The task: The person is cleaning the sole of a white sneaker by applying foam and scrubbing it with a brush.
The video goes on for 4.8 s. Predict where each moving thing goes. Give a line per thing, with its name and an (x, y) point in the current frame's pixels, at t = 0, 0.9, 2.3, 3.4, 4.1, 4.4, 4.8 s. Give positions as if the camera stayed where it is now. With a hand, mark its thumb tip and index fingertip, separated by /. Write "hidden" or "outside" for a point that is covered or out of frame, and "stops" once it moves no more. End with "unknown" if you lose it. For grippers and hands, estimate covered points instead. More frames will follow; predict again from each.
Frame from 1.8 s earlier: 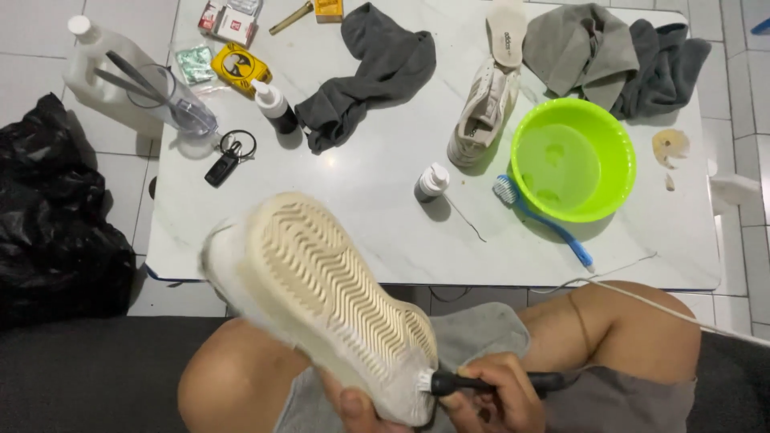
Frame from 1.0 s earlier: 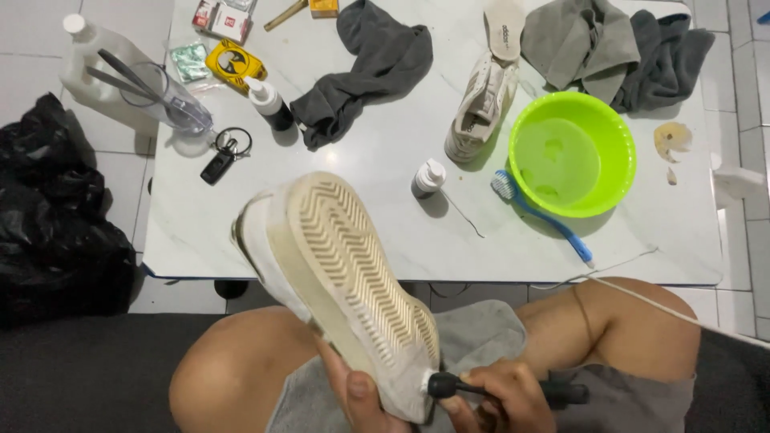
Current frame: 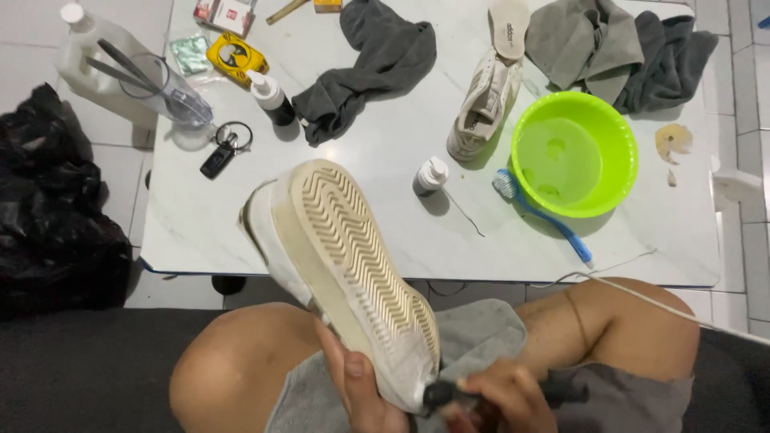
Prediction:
white sneaker with cream sole: (344, 279) (332, 269) (361, 280) (360, 283) (354, 279) (363, 283) (358, 284)
black-handled scrub brush: (503, 392) (505, 374) (510, 377) (512, 375) (508, 361) (508, 359) (505, 378)
left hand: (358, 360)/(325, 289) (341, 353)/(330, 282) (378, 364)/(343, 283) (369, 358)/(341, 282) (367, 363)/(344, 284) (381, 367)/(342, 283) (369, 359)/(344, 279)
right hand: (443, 405)/(467, 384) (446, 387)/(467, 370) (455, 391)/(481, 369) (447, 377)/(470, 356) (448, 375)/(468, 356) (457, 370)/(472, 352) (442, 383)/(465, 365)

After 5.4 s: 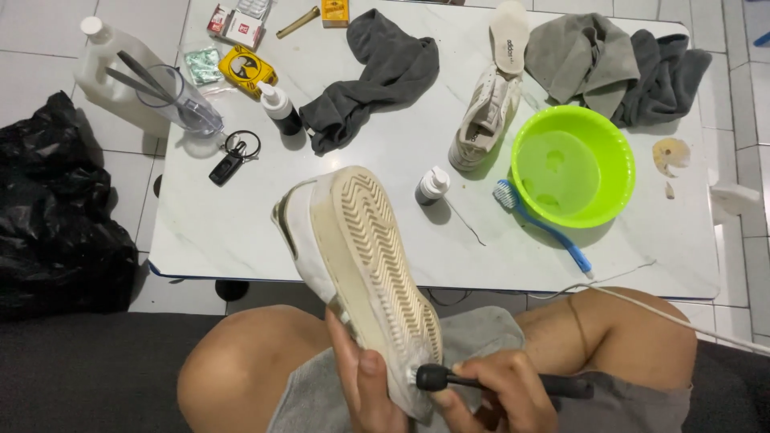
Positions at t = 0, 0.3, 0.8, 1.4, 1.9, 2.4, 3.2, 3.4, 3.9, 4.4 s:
white sneaker with cream sole: (363, 286) (364, 284) (359, 283) (358, 282) (349, 288) (346, 298) (356, 282) stops
black-handled scrub brush: (502, 382) (503, 371) (502, 370) (503, 352) (505, 356) (503, 360) (503, 376) (506, 378) (502, 375) (501, 371)
left hand: (374, 355)/(348, 280) (379, 364)/(341, 285) (378, 368)/(335, 289) (381, 365)/(333, 291) (386, 387)/(332, 302) (390, 383)/(337, 293) (372, 367)/(337, 292) (385, 376)/(337, 289) (382, 371)/(340, 290) (388, 374)/(347, 293)
right hand: (436, 391)/(461, 372) (440, 390)/(463, 371) (447, 382)/(463, 361) (446, 365)/(464, 349) (455, 371)/(468, 349) (453, 376)/(468, 356) (443, 389)/(462, 369) (451, 386)/(468, 365) stops

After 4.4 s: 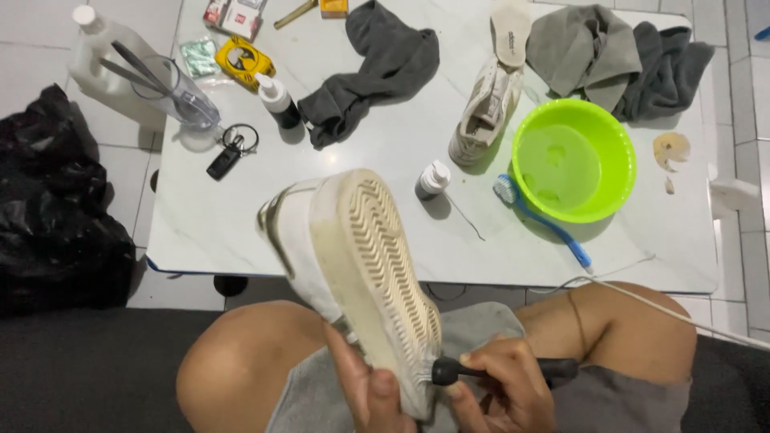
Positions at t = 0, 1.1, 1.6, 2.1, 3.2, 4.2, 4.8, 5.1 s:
white sneaker with cream sole: (360, 284) (382, 288) (382, 287) (378, 280) (395, 285) (385, 292) (383, 291) (379, 286)
black-handled scrub brush: (500, 369) (503, 370) (504, 368) (506, 350) (530, 336) (516, 386) (517, 351) (519, 363)
left hand: (387, 373)/(346, 292) (393, 355)/(359, 276) (393, 352)/(357, 278) (398, 354)/(355, 278) (404, 348)/(373, 276) (374, 334)/(368, 277) (376, 340)/(362, 280) (366, 340)/(353, 278)
right hand: (450, 381)/(468, 362) (448, 380)/(469, 356) (451, 379)/(468, 358) (459, 363)/(471, 350) (453, 352)/(470, 328) (433, 384)/(450, 359) (432, 369)/(451, 346) (438, 370)/(454, 347)

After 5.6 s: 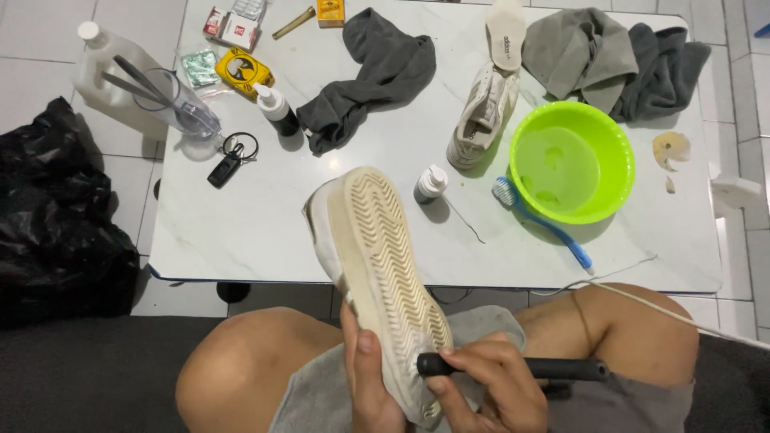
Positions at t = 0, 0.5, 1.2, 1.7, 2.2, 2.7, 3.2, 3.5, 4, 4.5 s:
left hand: (368, 340)/(356, 281) (374, 342)/(361, 279) (377, 338)/(354, 281) (383, 339)/(362, 277) (379, 331)/(367, 277) (376, 328)/(366, 276) (377, 326)/(365, 271) (372, 325)/(362, 271) (376, 335)/(359, 277) (373, 337)/(356, 276)
right hand: (429, 376)/(447, 353) (436, 369)/(454, 347) (436, 383)/(450, 357) (436, 382)/(452, 357) (431, 380)/(450, 361) (432, 382)/(450, 363) (435, 388)/(454, 371) (434, 386)/(451, 369) (439, 374)/(457, 352) (436, 378)/(454, 355)

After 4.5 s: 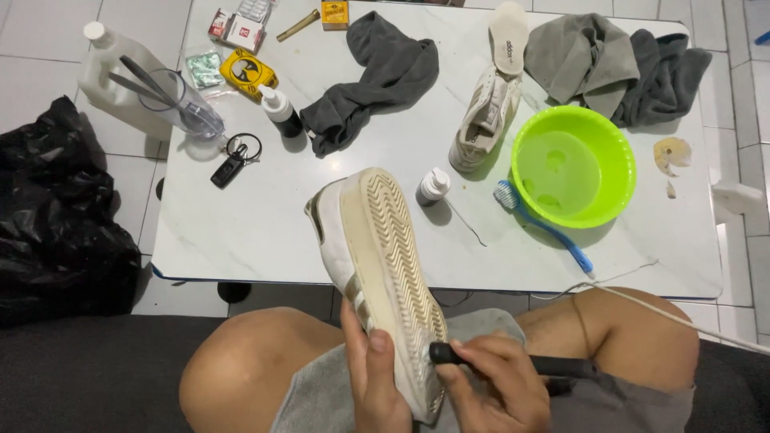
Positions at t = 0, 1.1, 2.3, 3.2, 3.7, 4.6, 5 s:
white sneaker with cream sole: (379, 289) (376, 290) (357, 286) (352, 281) (359, 279) (342, 284) (342, 282)
black-handled scrub brush: (513, 361) (508, 377) (493, 391) (493, 382) (499, 379) (505, 376) (503, 406)
left hand: (378, 336)/(361, 276) (377, 342)/(357, 278) (362, 350)/(338, 288) (351, 341)/(337, 283) (348, 332)/(347, 276) (348, 353)/(327, 289) (353, 348)/(329, 285)
right hand: (439, 378)/(457, 356) (434, 378)/(452, 359) (435, 387)/(448, 365) (427, 379)/(443, 359) (429, 383)/(446, 361) (435, 390)/(448, 367) (433, 394)/(449, 370)

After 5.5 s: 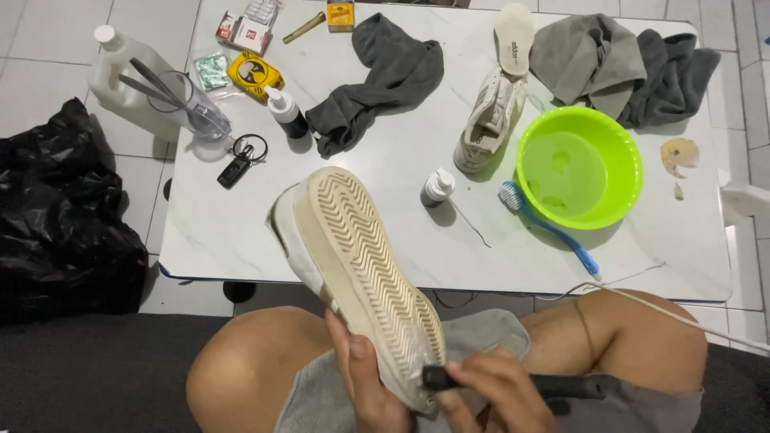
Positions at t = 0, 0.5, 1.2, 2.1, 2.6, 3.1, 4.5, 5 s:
white sneaker with cream sole: (359, 285) (348, 284) (335, 285) (342, 288) (357, 290) (357, 285) (388, 290) (375, 284)
black-handled scrub brush: (511, 384) (499, 381) (496, 372) (496, 390) (492, 381) (493, 376) (514, 374) (495, 367)
left hand: (359, 345)/(342, 286) (349, 347)/(338, 287) (347, 359)/(321, 297) (353, 355)/(326, 293) (360, 347)/(343, 283) (361, 349)/(340, 289) (374, 317)/(374, 273) (362, 324)/(361, 274)

